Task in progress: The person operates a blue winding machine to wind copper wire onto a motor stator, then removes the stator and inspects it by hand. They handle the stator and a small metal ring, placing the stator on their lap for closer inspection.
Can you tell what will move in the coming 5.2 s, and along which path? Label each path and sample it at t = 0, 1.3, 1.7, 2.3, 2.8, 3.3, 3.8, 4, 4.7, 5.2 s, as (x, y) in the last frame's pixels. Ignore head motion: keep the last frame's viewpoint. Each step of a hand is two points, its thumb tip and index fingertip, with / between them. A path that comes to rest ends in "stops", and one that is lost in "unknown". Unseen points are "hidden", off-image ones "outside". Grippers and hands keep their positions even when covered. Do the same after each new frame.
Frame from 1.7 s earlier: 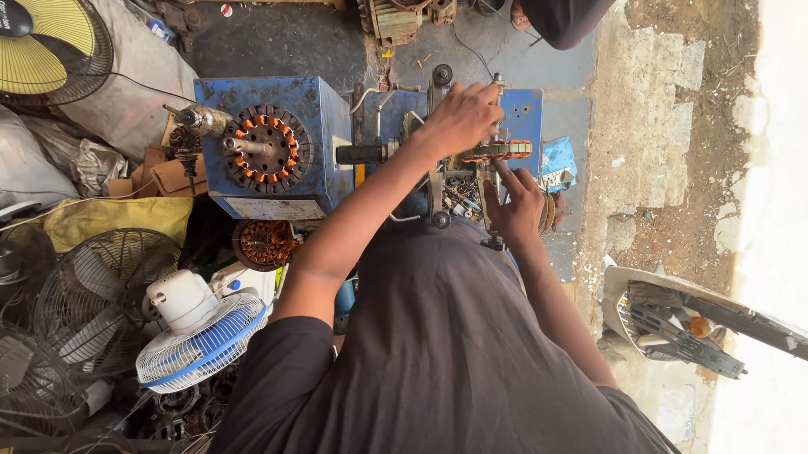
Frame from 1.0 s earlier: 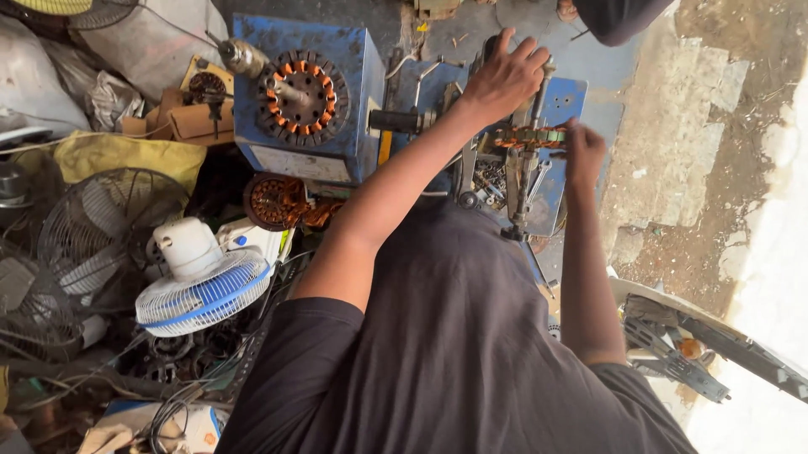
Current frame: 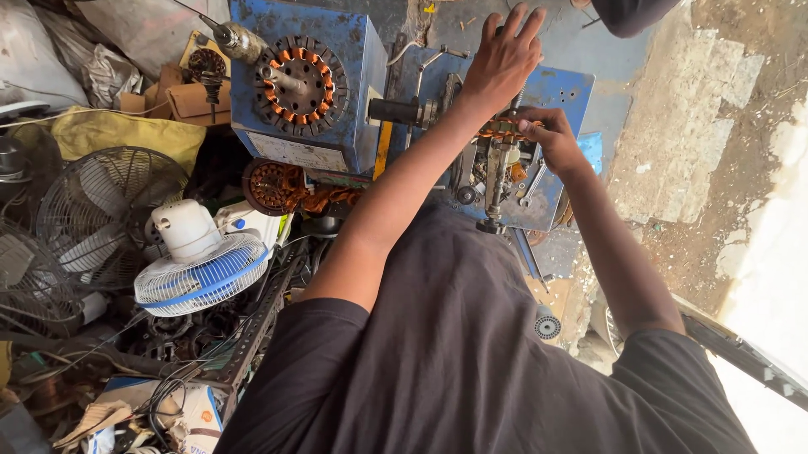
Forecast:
left hand: (533, 56)/(519, 53) (198, 109)/(206, 109) (211, 127)/(208, 135) (382, 191)/(387, 194) (350, 189)/(351, 189) (227, 111)/(216, 105) (230, 104)/(230, 93) (231, 103)/(232, 92) (235, 106)/(228, 98) (253, 111)/(243, 98)
right hand: (518, 124)/(508, 119) (484, 136)/(535, 99) (479, 138)/(525, 96) (480, 140)/(521, 105) (483, 138)/(522, 103) (544, 82)/(531, 74) (516, 75)/(506, 83) (498, 89)/(504, 78) (498, 100)/(503, 78) (511, 104)/(523, 89)

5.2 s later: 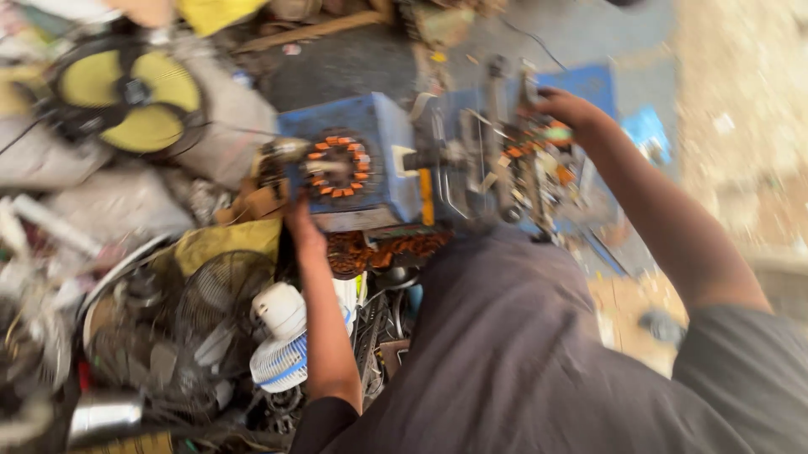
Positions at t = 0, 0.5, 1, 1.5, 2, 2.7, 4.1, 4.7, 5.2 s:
right hand: (525, 113)/(536, 95) (521, 118)/(517, 104) (525, 118)/(521, 105) (522, 117)/(519, 110) (525, 115)/(525, 102) stops

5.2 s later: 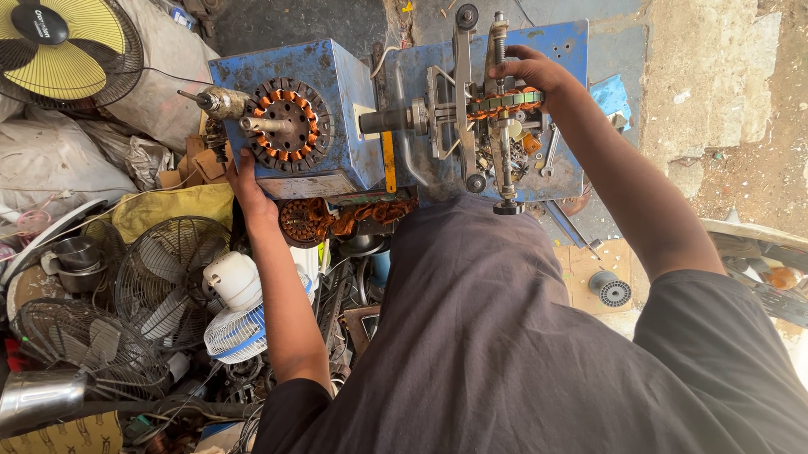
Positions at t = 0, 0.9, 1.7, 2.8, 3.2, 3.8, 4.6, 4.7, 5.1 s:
left hand: (246, 153)/(246, 142) (245, 153)/(241, 145) (245, 152)/(245, 143) (258, 154)/(262, 143) (252, 151)/(253, 145) (255, 154)/(255, 144) (257, 153)/(264, 144) (257, 153)/(265, 145) (252, 153)/(246, 149)

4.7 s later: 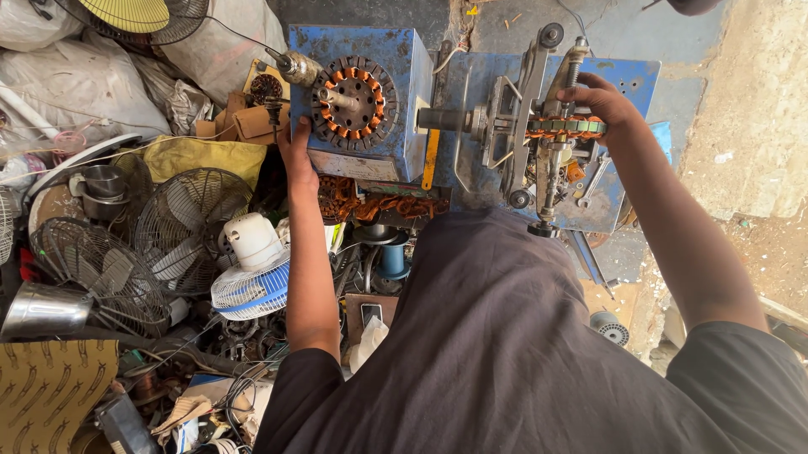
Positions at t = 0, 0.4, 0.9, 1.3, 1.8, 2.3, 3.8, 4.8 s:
copper-wound stator with green rim: (567, 127) (561, 128) (561, 128) (560, 129) (560, 129) (559, 131) (570, 125) (587, 137)
left hand: (303, 122)/(310, 115) (296, 121)/(289, 116) (295, 117)/(288, 114) (296, 118)/(287, 115) (295, 118)/(291, 112) (297, 113)/(298, 110) (296, 124)/(305, 120) (574, 214)/(580, 193)
right hand: (562, 97)/(568, 77) (559, 97)/(567, 76) (558, 98)/(565, 77) (558, 99)/(563, 76) (556, 100)/(561, 77) (562, 92)/(559, 83) (560, 128)/(565, 108) (561, 147)/(601, 123)

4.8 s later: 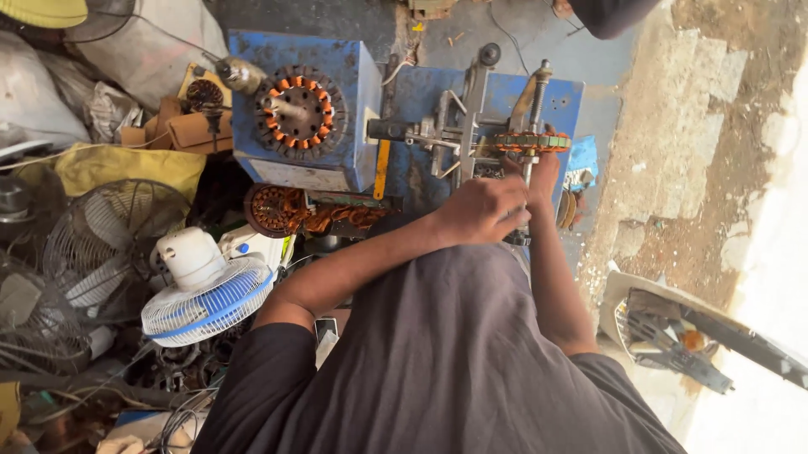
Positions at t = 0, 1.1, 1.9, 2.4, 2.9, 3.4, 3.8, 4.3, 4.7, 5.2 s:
copper-wound stator with green rim: (530, 143) (526, 139) (529, 135) (542, 139) (543, 137) stops
left hand: (524, 215)/(528, 196) (529, 105)/(517, 98) (495, 170)/(494, 172) (550, 124)/(544, 121) (529, 71)/(522, 63) (538, 29)/(539, 17) (534, 40)/(544, 20) (567, 70)/(565, 55) (549, 66)/(546, 62) (550, 113)/(544, 114)
right hand: (507, 152)/(542, 130) (534, 141)/(537, 127) (521, 160)/(522, 149) (538, 156)/(537, 153) (546, 153)/(547, 156) (545, 41)/(545, 54) (543, 47)/(556, 66) (595, 29)/(568, 55) (587, 34)/(564, 60) (545, 58)/(548, 72)

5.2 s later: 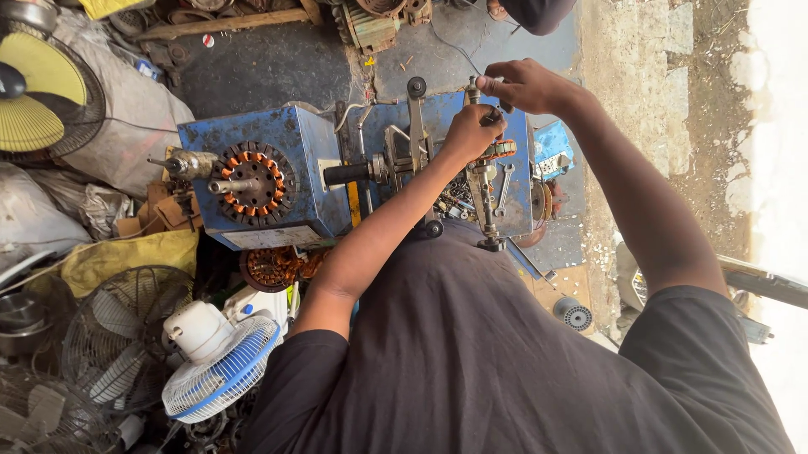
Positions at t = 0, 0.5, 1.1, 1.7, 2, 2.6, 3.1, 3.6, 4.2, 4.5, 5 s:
left hand: (503, 123)/(499, 125) (504, 122)/(503, 125) (515, 129)/(510, 127) (510, 124)/(505, 124) (511, 126)/(507, 123) (511, 128)/(508, 127) (510, 127)/(507, 126) (509, 126)/(507, 125) (511, 129)/(508, 127) (511, 124)/(506, 117) (492, 118)/(490, 104)
right hand: (478, 80)/(490, 88) (533, 93)/(514, 86) (517, 98)/(514, 95) (551, 93)/(525, 81) (540, 92)/(522, 80) (531, 105)/(516, 92) (531, 100)/(519, 74) (526, 106)/(523, 77) (519, 121)/(514, 115) (520, 117)/(518, 110) (504, 142)/(504, 139)

